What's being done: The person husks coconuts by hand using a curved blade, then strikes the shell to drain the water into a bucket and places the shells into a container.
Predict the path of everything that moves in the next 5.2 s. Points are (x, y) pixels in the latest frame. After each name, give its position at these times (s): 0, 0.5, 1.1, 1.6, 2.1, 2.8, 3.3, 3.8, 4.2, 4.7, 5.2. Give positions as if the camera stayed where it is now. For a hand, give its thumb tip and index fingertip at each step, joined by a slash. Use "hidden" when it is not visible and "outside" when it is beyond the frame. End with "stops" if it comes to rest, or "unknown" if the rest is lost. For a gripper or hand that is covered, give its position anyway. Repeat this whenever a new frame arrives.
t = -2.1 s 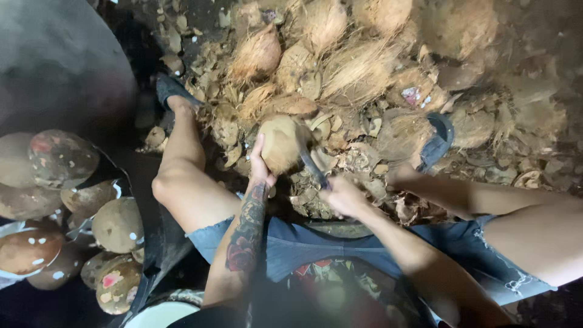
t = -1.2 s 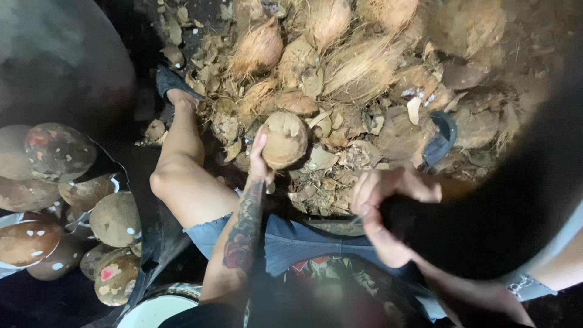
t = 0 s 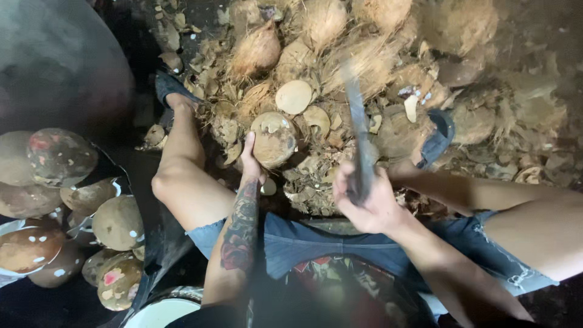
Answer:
curved machete with dark handle: (359, 132) (311, 144) (307, 155) (313, 150) (356, 126) (373, 180) (312, 143) (311, 149) (309, 165) (319, 131) (311, 160)
left hand: (251, 131)/(263, 128) (247, 130)/(262, 126) (257, 130)/(267, 129) (248, 128)/(262, 127) (247, 123)/(261, 124) (239, 125)/(258, 127) (245, 126)/(259, 126) (262, 120)/(251, 122) (248, 125)/(256, 131) (247, 125)/(257, 129) (237, 126)/(254, 121)
right hand: (332, 192)/(337, 194) (323, 182)/(324, 185) (316, 190)/(319, 195) (318, 187)/(315, 168) (323, 188)/(332, 188) (324, 189)/(329, 192) (321, 188)/(322, 186) (335, 195)/(340, 194) (316, 190)/(319, 195) (308, 173)/(310, 169) (323, 197)/(322, 201)

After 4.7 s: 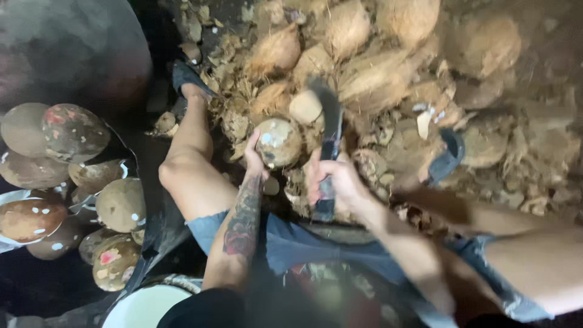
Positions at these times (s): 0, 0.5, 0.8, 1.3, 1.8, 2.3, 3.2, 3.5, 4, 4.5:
brown coconut: (278, 142) (277, 132) (270, 129) (280, 133) (287, 139) (287, 141) (292, 150) (283, 142) (286, 141) (279, 129)
curved machete with dark handle: (331, 137) (318, 164) (354, 135) (338, 160) (333, 167) (331, 174) (377, 157) (339, 183) (322, 171) (313, 166)
left hand: (260, 122)/(268, 127) (249, 122)/(267, 119) (235, 123)/(258, 115) (250, 134)/(268, 127) (257, 129)/(276, 127) (254, 132)/(281, 129) (266, 129)/(284, 131) (252, 132)/(277, 128) (253, 133)/(274, 129) (245, 119)/(270, 112)
right hand: (315, 177)/(318, 173) (327, 202)/(325, 206) (337, 189)/(342, 191) (337, 191)/(336, 192) (336, 202)/(334, 202) (334, 204)/(334, 208) (343, 220)/(346, 222) (337, 205)/(336, 210) (323, 198)/(329, 210) (312, 218)/(320, 237)

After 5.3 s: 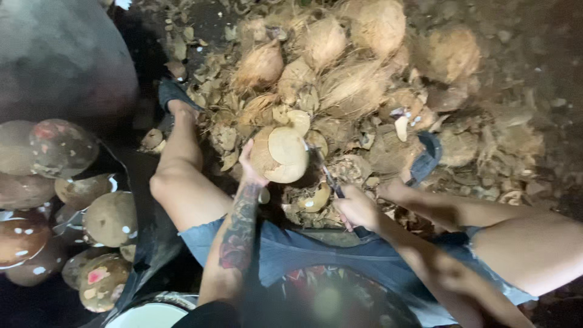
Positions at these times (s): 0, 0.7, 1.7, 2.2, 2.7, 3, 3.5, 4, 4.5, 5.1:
brown coconut: (279, 154) (277, 155) (201, 136) outside outside outside outside outside outside outside
curved machete with dark handle: (327, 172) (333, 163) (295, 147) (94, 324) outside outside outside outside outside outside
left hand: (250, 136)/(270, 131) (254, 141)/(270, 139) (160, 155)/(174, 130) outside outside outside outside outside outside outside
right hand: (335, 203)/(339, 211) (341, 204)/(346, 203) (318, 228)/(318, 223) outside outside (203, 320)/(203, 320) (189, 319)/(191, 315) outside/(184, 325) outside outside

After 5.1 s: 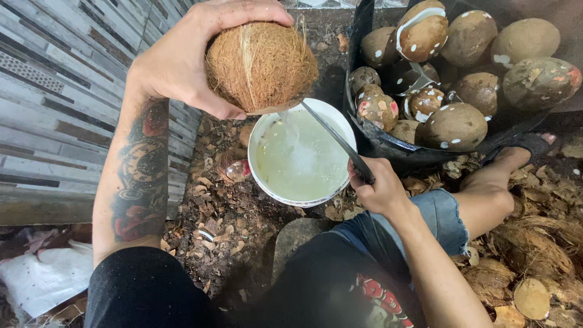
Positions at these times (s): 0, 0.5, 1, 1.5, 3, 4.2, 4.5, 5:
brown coconut: (261, 67) (272, 64) (414, 51) outside (482, 264) (485, 263) (490, 271) (485, 262)
curved machete with dark handle: (338, 138) (343, 138) (480, 145) outside outside outside (485, 316) (507, 311)
left hand: (243, 116)/(287, 23) (250, 107)/(297, 21) (392, 40)/(449, 0) outside (491, 236)/(490, 257) (497, 234)/(492, 255) (508, 244)/(499, 266) (498, 234)/(495, 254)
right hand: (362, 186)/(360, 184) (362, 183)/(363, 182) (440, 226)/(444, 220) outside outside outside (440, 327)/(436, 327) (445, 317)/(454, 320)

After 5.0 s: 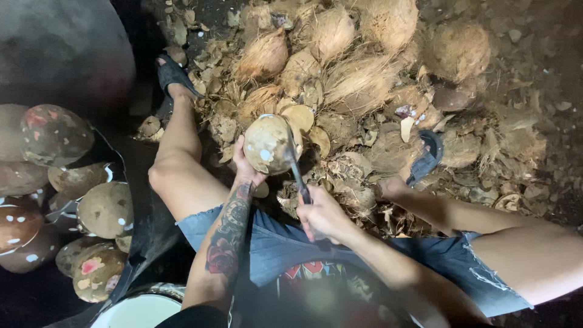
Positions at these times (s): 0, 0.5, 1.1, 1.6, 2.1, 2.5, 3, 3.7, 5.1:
curved machete with dark handle: (295, 166) (311, 172) (292, 168) (373, 124) (326, 170) (321, 160) (403, 200) (382, 121) (324, 178)
left hand: (242, 138)/(266, 131) (246, 135)/(269, 132) (236, 134)/(260, 124) (231, 133)/(260, 126) (233, 139)/(262, 130) (237, 137)/(258, 130) (239, 134)/(262, 130) (238, 134)/(265, 128) (243, 136)/(271, 129)
right hand: (304, 221)/(305, 215) (317, 206)/(318, 209) (294, 219)/(295, 215) (318, 210)/(329, 208) (328, 198)/(328, 198) (318, 208)/(318, 205) (329, 222)/(334, 222) (341, 204)/(348, 203) (325, 233)/(326, 230)

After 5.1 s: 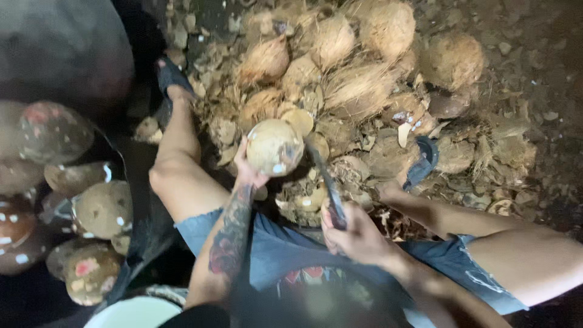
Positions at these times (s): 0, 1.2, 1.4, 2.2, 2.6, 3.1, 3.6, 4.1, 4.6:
brown coconut: (274, 148) (287, 157) (278, 154) (278, 149) (273, 143) (268, 143) (274, 147) stops
curved machete with dark handle: (326, 180) (331, 177) (369, 145) (486, 273) (337, 165) (329, 183) (313, 171) (310, 155) (313, 171)
left hand: (244, 138)/(272, 132) (262, 140)/(280, 138) (252, 136)/(273, 135) (264, 137)/(274, 138) (251, 142)/(263, 132) (241, 135)/(258, 126) (262, 138)/(266, 131) (252, 142)/(268, 132) (252, 138)/(266, 131)
right hand: (327, 234)/(328, 232) (328, 205)/(328, 208) (338, 200)/(345, 207) (341, 211)/(338, 202) (332, 198)/(335, 203) (331, 211)/(328, 214) (313, 206)/(317, 207) (291, 197)/(298, 198) (315, 204)/(317, 210)

